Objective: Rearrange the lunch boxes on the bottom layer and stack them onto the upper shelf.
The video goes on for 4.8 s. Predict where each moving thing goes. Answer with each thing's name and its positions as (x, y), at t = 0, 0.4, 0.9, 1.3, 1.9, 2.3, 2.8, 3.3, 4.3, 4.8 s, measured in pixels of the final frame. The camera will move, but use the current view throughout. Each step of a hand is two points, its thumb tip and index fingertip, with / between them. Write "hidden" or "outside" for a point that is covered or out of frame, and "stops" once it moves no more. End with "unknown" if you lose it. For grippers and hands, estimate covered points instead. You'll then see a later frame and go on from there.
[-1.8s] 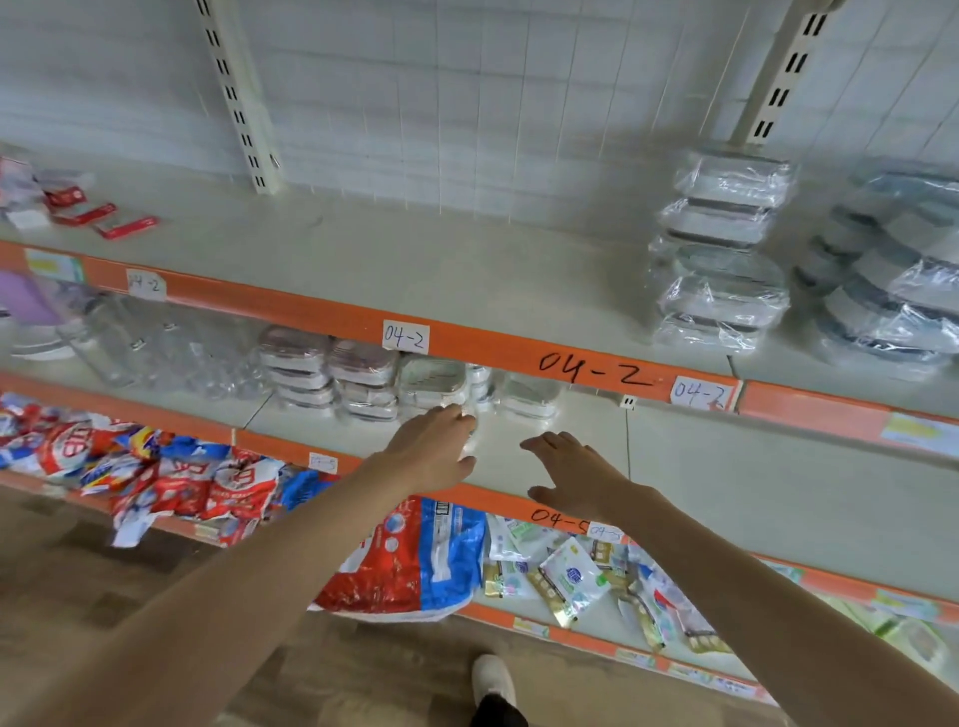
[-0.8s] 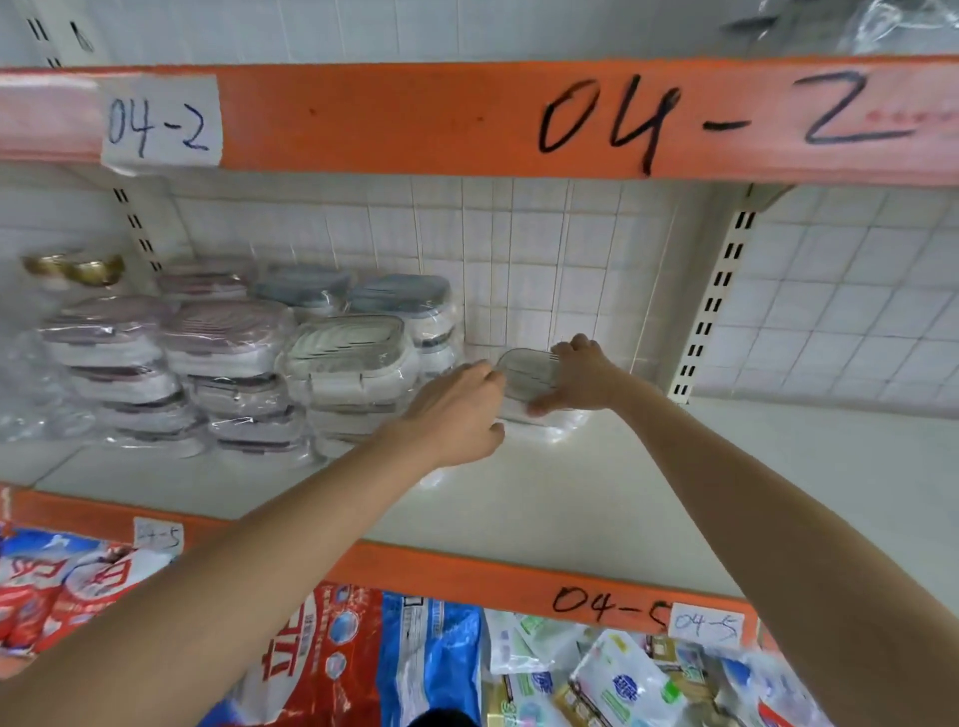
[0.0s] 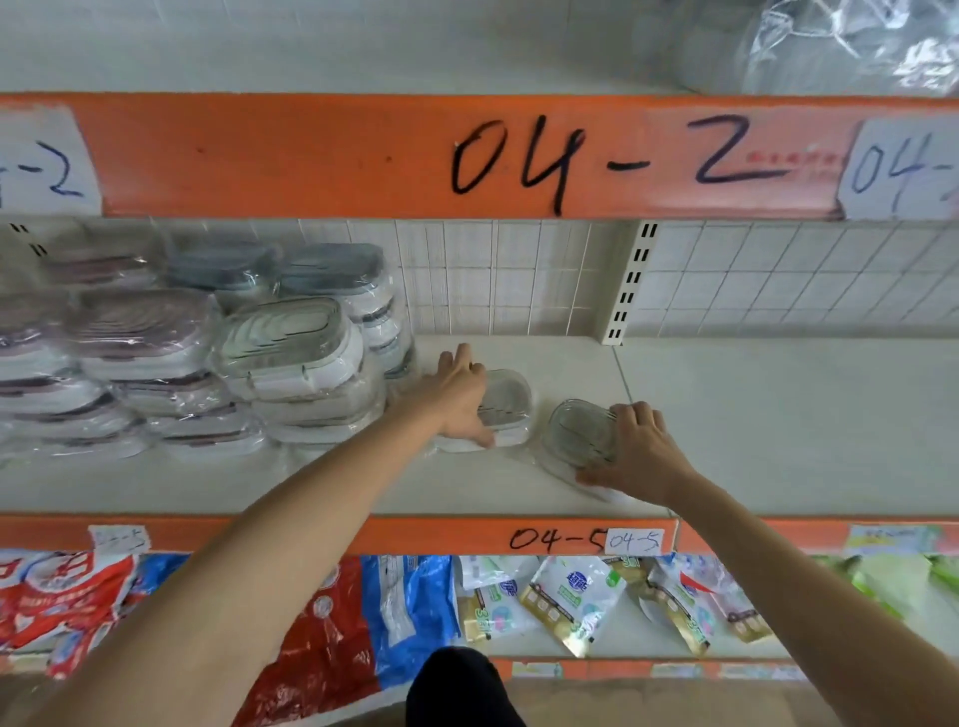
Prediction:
wrapped green-lidded lunch box: (584, 439) (599, 489) (653, 562) (931, 48) outside outside outside stops
wrapped green-lidded lunch box: (494, 409) (485, 462) (372, 452) outside outside outside outside outside outside outside
left hand: (493, 446)/(472, 383) (483, 512)/(459, 410) (397, 608)/(323, 308) unknown
right hand: (571, 473)/(606, 408) (583, 533)/(626, 450) (635, 679)/(694, 431) unknown

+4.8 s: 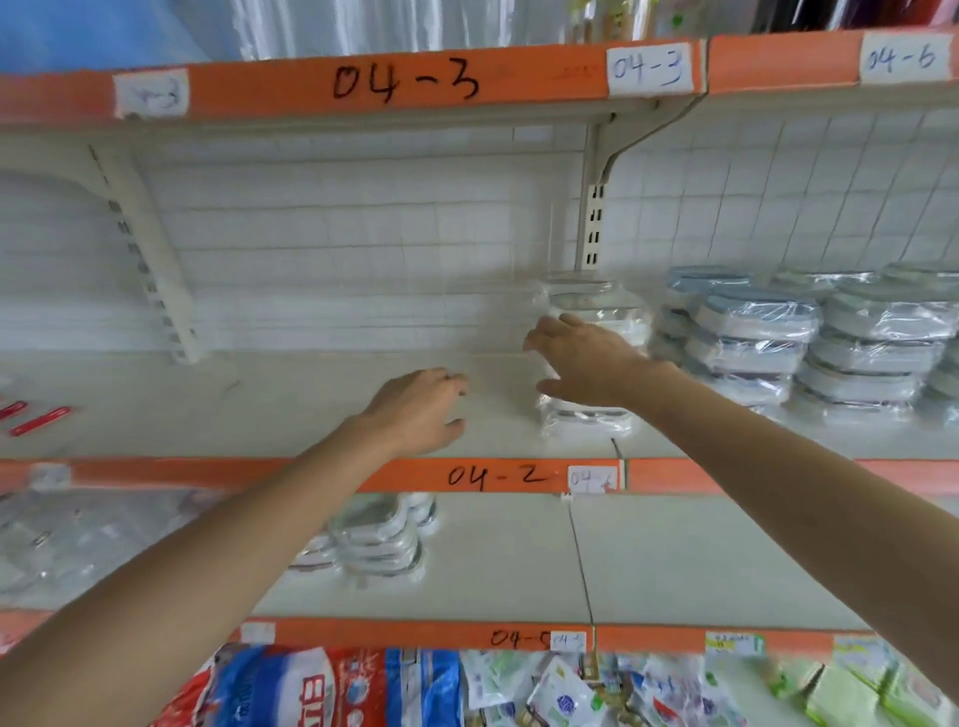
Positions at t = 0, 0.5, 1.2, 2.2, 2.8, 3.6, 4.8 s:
wrapped green-lidded lunch box: (370, 517) (370, 517) (370, 517) (364, 542) (443, 589) (364, 601) (400, 428)
wrapped green-lidded lunch box: (376, 543) (376, 543) (376, 543) (376, 543) (386, 526) (285, 551) (411, 394)
left hand: (467, 415)/(467, 382) (258, 560)/(266, 530) (240, 598)/(248, 572) (331, 575)/(329, 551) (377, 563)/(379, 500) (274, 613)/(272, 504) (403, 426)/(408, 355)
right hand: (531, 378)/(519, 335) (371, 549)/(369, 497) (337, 609)/(345, 551) (373, 571)/(386, 503) (433, 627)/(454, 556) (392, 683)/(393, 565) (425, 412)/(408, 352)

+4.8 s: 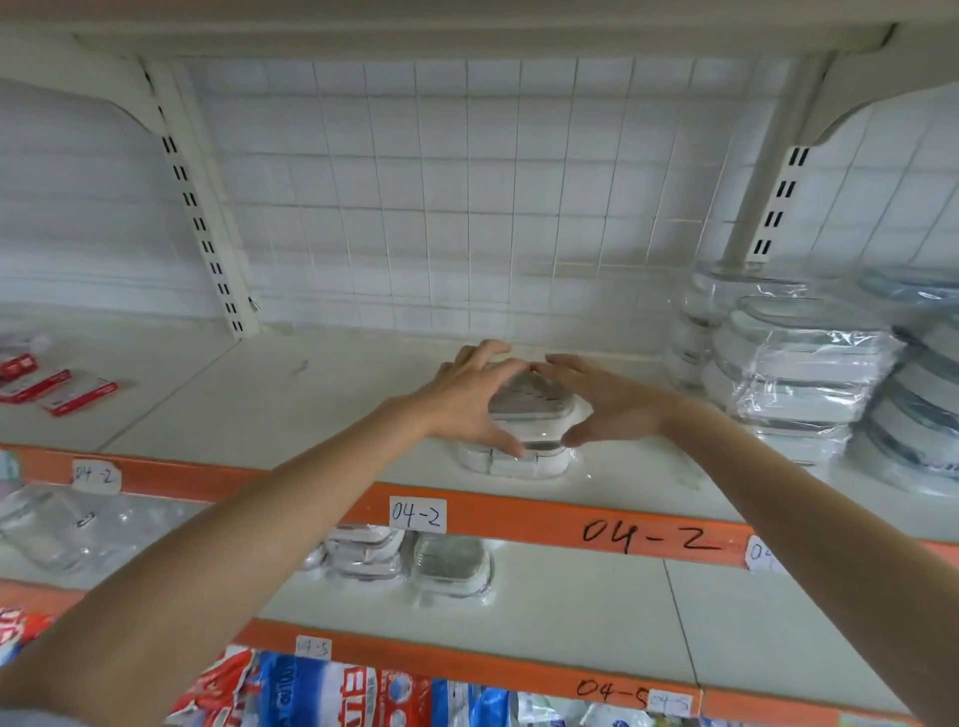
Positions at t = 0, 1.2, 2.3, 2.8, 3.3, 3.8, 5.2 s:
wrapped green-lidded lunch box: (520, 454) (562, 398) (496, 394) (567, 390) (577, 382) stops
wrapped green-lidded lunch box: (530, 408) (595, 339) (488, 353) (571, 350) (581, 340) (579, 337) (581, 347)
left hand: (529, 454)/(529, 358) (581, 392)/(524, 365) (466, 385)/(445, 353) (553, 378)/(528, 360) (558, 374)/(537, 353) (544, 366)/(536, 361) (298, 631)/(315, 605)
right hand: (557, 438)/(531, 356) (564, 331)/(621, 325) (511, 376)/(490, 316) (582, 376)/(588, 328) (603, 353)/(595, 325) (603, 334)/(590, 321) (412, 643)/(407, 593)

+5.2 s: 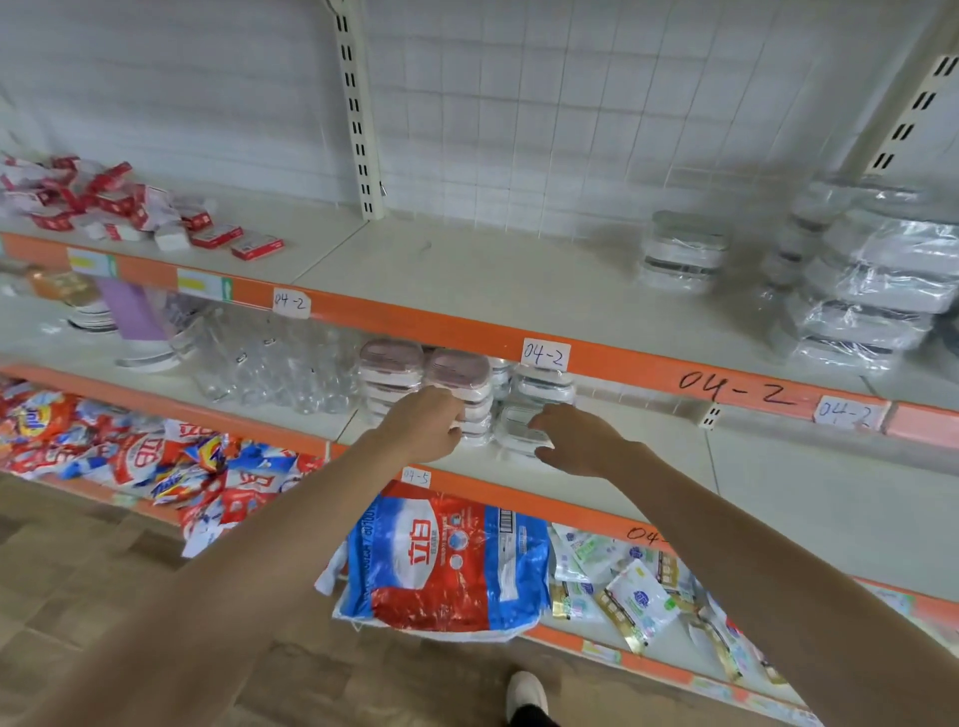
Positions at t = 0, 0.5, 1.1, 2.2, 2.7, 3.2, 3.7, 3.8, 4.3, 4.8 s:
wrapped green-lidded lunch box: (521, 420) (521, 420) (568, 465) (594, 527) (587, 467) (673, 283) (701, 196) (701, 193) (698, 204) (693, 221)
wrapped green-lidded lunch box: (520, 445) (520, 445) (534, 437) (549, 480) (495, 442) (551, 273) (584, 201) (582, 201) (588, 174) (630, 182)
left hand: (458, 420)/(464, 410) (484, 459)/(483, 438) (524, 463)/(518, 438) (549, 505)/(545, 452) (501, 482)/(476, 412) (559, 304)/(540, 241) (603, 225)/(580, 172) (595, 224)/(580, 165) (598, 193)/(587, 133) (638, 197)/(637, 137)
right hand: (536, 443)/(528, 416) (533, 456)/(543, 417) (565, 495)/(592, 458) (595, 561)/(618, 511) (601, 508)/(616, 427) (680, 331)/(708, 247) (705, 236)/(727, 162) (705, 231)/(726, 155) (704, 225)/(706, 177) (685, 200)/(697, 129)

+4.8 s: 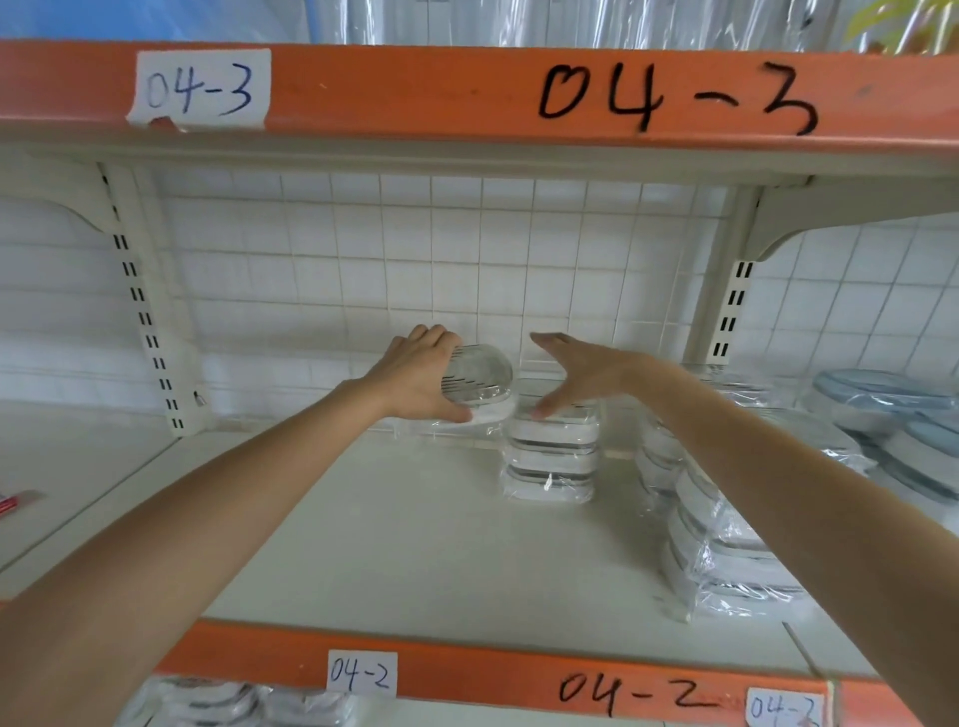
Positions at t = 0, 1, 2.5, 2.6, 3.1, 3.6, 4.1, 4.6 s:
wrapped green-lidded lunch box: (474, 385) (549, 380) stops
wrapped blue-lidded lunch box: (422, 614) (422, 614) (422, 614) (422, 614) (422, 614) (422, 614) (422, 614) (445, 593)
left hand: (476, 413)/(466, 344) (520, 404)/(494, 392) (253, 668)/(270, 617) outside/(232, 683) outside outside (406, 674)/(399, 641) (411, 625)/(404, 601)
right hand: (529, 414)/(531, 330) (561, 401)/(563, 345) (348, 633)/(338, 580) (320, 683)/(310, 625) outside outside (436, 665)/(455, 595) (440, 608)/(469, 559)

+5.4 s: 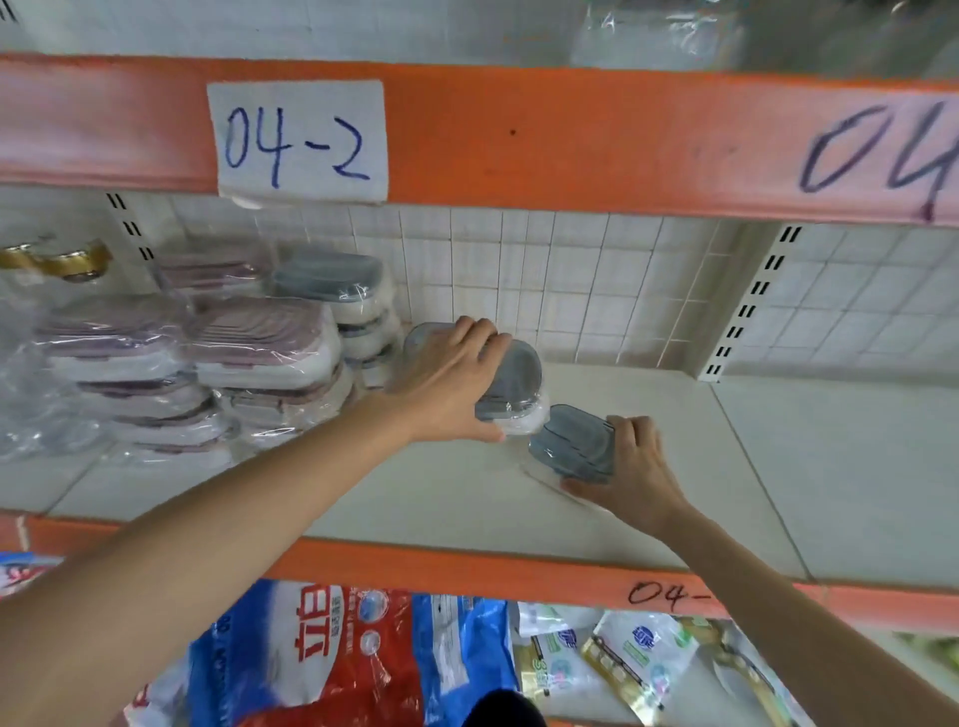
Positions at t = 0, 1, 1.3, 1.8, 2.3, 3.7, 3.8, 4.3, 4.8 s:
wrapped blue-lidded lunch box: (574, 445) (337, 357) hidden outside outside outside stops
wrapped blue-lidded lunch box: (498, 381) hidden hidden outside outside outside outside outside hidden
right hand: (560, 484)/(605, 422) (373, 672)/(443, 201) unknown

